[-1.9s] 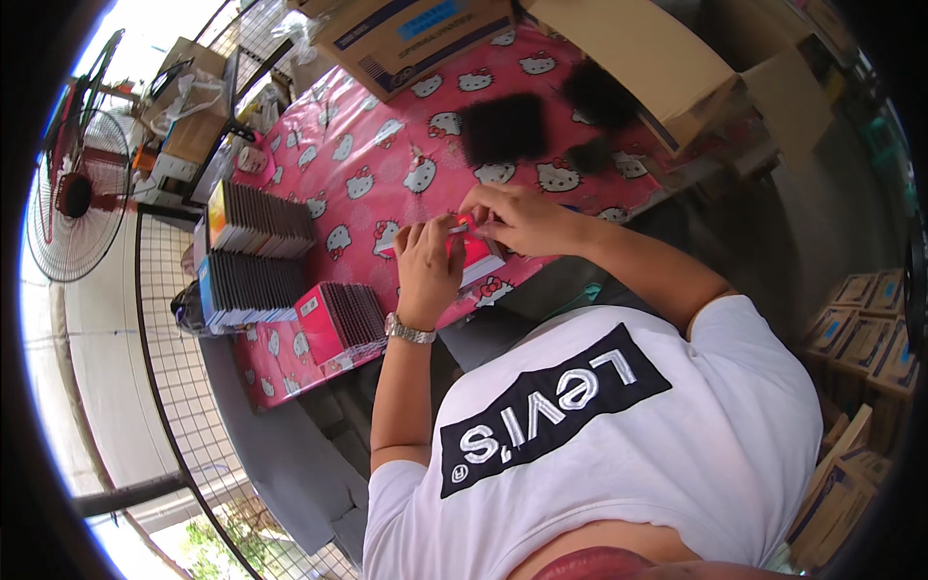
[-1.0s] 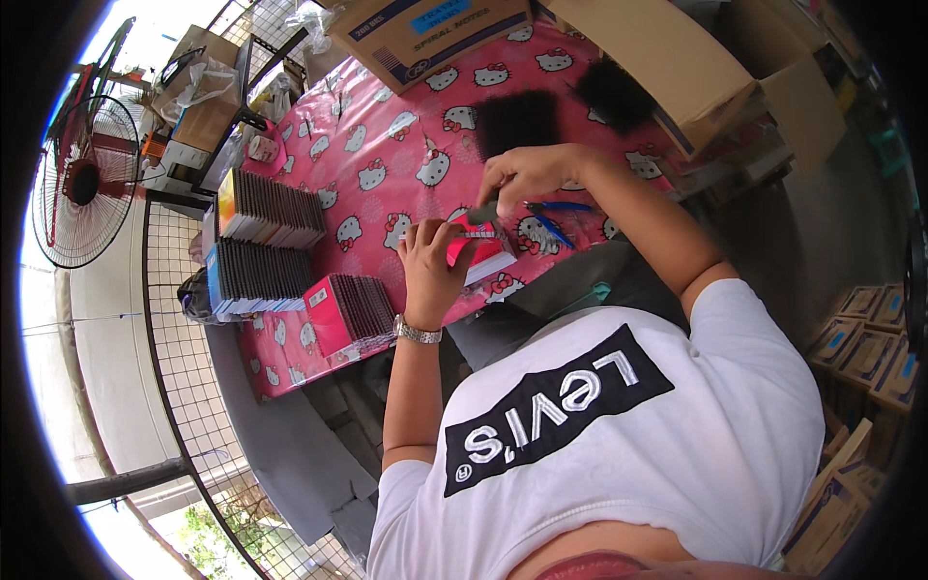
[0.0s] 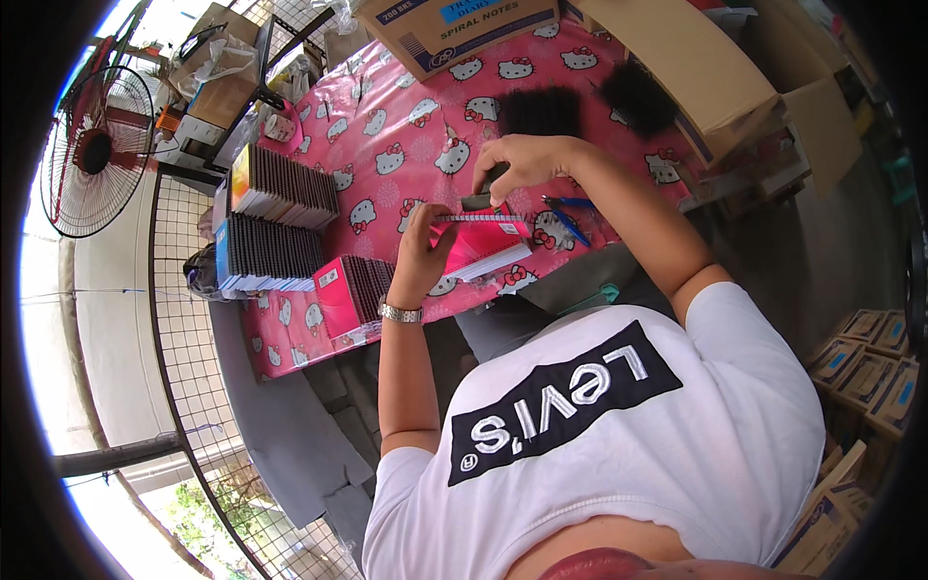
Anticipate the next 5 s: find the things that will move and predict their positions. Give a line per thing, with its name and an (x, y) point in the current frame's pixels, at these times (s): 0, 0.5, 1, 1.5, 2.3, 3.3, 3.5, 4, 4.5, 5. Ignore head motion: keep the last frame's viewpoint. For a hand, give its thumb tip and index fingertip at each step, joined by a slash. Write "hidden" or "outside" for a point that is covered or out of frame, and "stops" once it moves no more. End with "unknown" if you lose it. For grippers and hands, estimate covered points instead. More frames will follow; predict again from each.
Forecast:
pink spiral notebook: (476, 236) (483, 235) (479, 208) (467, 228) (470, 229) (482, 206) (481, 204) (326, 290) (336, 295) (337, 297)
dark green pad: (481, 196) (466, 186) (547, 177) (596, 174) stops
blue-handled pliers: (566, 213) (566, 213) (566, 213) (566, 213) (566, 213) (480, 248) (477, 252) (554, 215) (572, 223) (572, 223)
left hand: (453, 229)/(448, 212) (458, 223)/(451, 209) (448, 226)/(440, 212) (448, 231)/(433, 213) (450, 228)/(428, 210) (449, 232)/(447, 223) (447, 237)/(441, 224) (308, 255)/(309, 252) (337, 296)/(323, 280) (493, 266)/(489, 240)
right hand: (498, 202)/(471, 203) (478, 186)/(460, 192) (570, 142)/(575, 126) (463, 221)/(461, 203) (463, 222)/(465, 207) (499, 266)/(479, 225) (495, 265)/(478, 239) (559, 216)/(557, 195) (578, 123)/(593, 108) (574, 99)/(570, 94)

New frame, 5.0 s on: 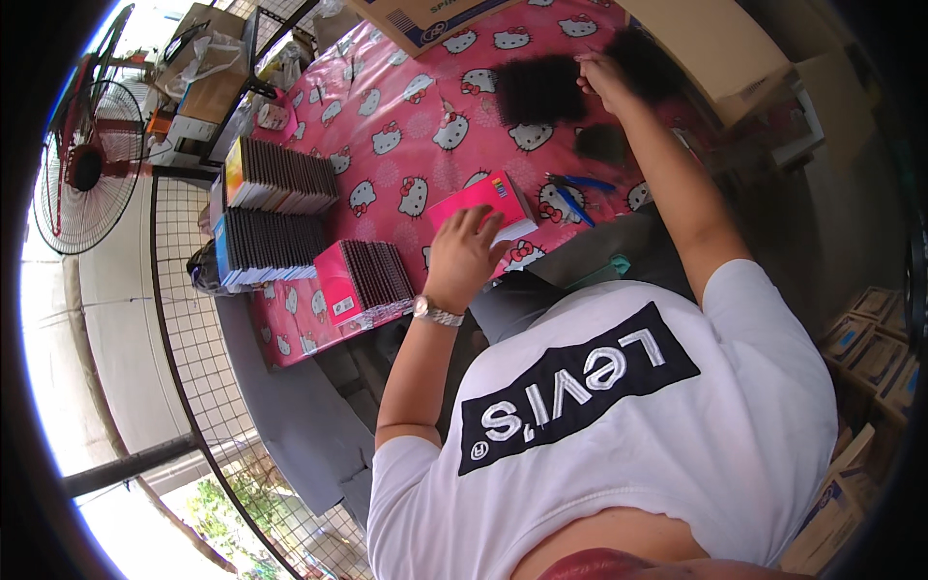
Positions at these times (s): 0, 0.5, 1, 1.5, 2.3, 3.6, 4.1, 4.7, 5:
dark green pad: (599, 142) (599, 142) (599, 142) (599, 142) (599, 142) (541, 137) (529, 171) (491, 170) (477, 162)
black spiral coil: hidden (531, 154) (519, 193) (524, 170) (518, 177) (501, 196) (505, 193) (492, 189) (491, 189)
left hand: (499, 239)/(494, 212) (496, 231)/(503, 216) (491, 225)/(499, 209) (484, 218)/(491, 195) (498, 192)/(499, 175) (492, 204)/(481, 185) (503, 201)/(486, 184) (473, 198)/(458, 181) (468, 199)/(455, 182)
right hand: (579, 64)/(575, 59) (547, 146)/(535, 139) (531, 210)/(525, 199) (527, 160)/(513, 166) (543, 181)/(526, 171) (562, 165)/(540, 145) (519, 162)/(513, 174) (490, 160)/(474, 169) (477, 160)/(470, 173)

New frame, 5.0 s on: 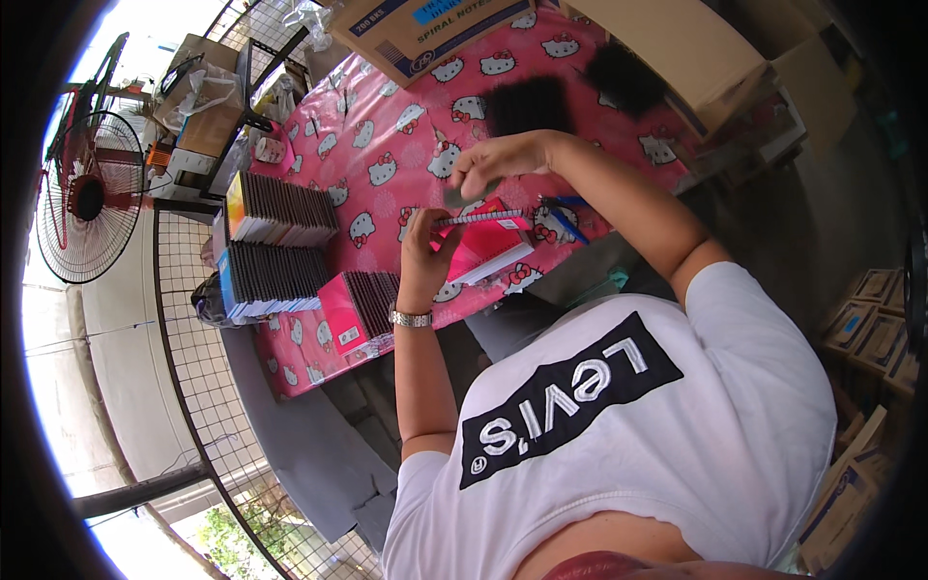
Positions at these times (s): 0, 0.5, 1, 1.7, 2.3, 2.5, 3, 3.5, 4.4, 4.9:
pink spiral notebook: (478, 236) (468, 206) (473, 210) (474, 206) (333, 308) stops
pink spiral notebook: hidden (477, 241) (477, 241) (477, 241) (477, 241) (477, 241) (477, 241) (459, 231) (463, 233) (458, 240)
dark green pad: (467, 193) (556, 158) (612, 140) (612, 140) (612, 140) (612, 140) (612, 140) (612, 140) (612, 140) (610, 152)
blue-handled pliers: (563, 213) (563, 213) (553, 194) (459, 256) (544, 202) (555, 210) stops
black spiral coil: (483, 217) (457, 192) (467, 195) (467, 196) (312, 318) (326, 323) hidden hidden hidden hidden
black spiral coil: hidden hidden hidden hidden hidden hidden hidden (511, 193) (490, 209) (497, 237)
left hand: (461, 228)/(448, 213) (440, 230)/(433, 221) (442, 225)/(437, 218) (445, 238)/(441, 221) (323, 331)/(314, 325) (332, 341)/(323, 337) (487, 267)/(478, 245) (471, 235)/(474, 218) (491, 238)/(485, 217) (489, 242)/(483, 225)
right hand: (467, 191)/(462, 204) (586, 174)/(586, 139) (566, 217)/(566, 173) (492, 266)/(469, 224) (552, 200)/(549, 179) (551, 127)/(557, 117) (560, 103)/(568, 85) (528, 174)/(515, 167) (505, 226)/(494, 206) (621, 168)/(603, 141)

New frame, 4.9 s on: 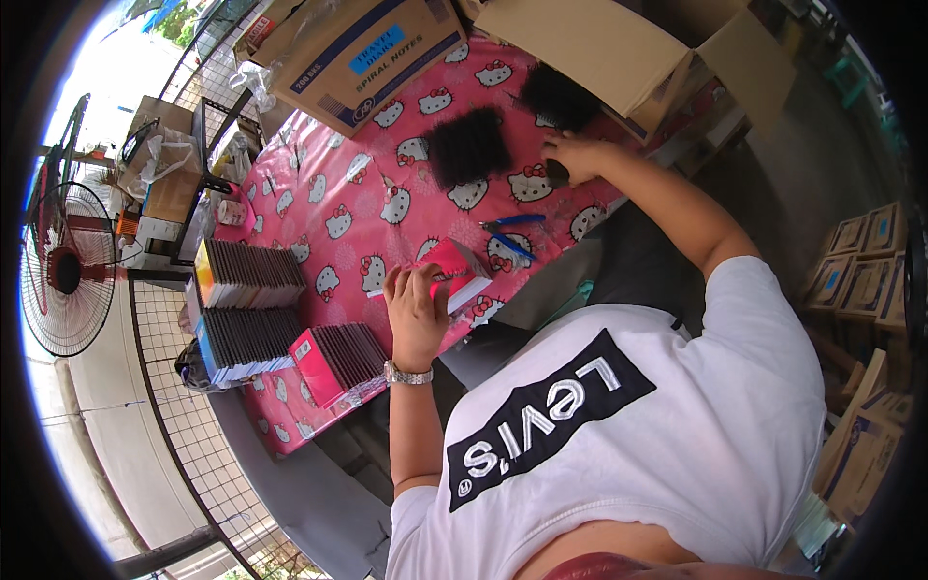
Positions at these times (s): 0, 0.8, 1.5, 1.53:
dark green pad: (557, 170) (453, 238) (429, 248) (420, 247)
black spiral coil: (454, 274) (447, 268) (436, 267) (437, 268)
left hand: (446, 280)/(438, 264) (450, 276)/(427, 262) (425, 280)/(404, 269) (420, 282)/(401, 270)
right hand: (570, 183)/(548, 160) (456, 241)/(442, 248) (446, 252)/(436, 246) (441, 253)/(429, 252)

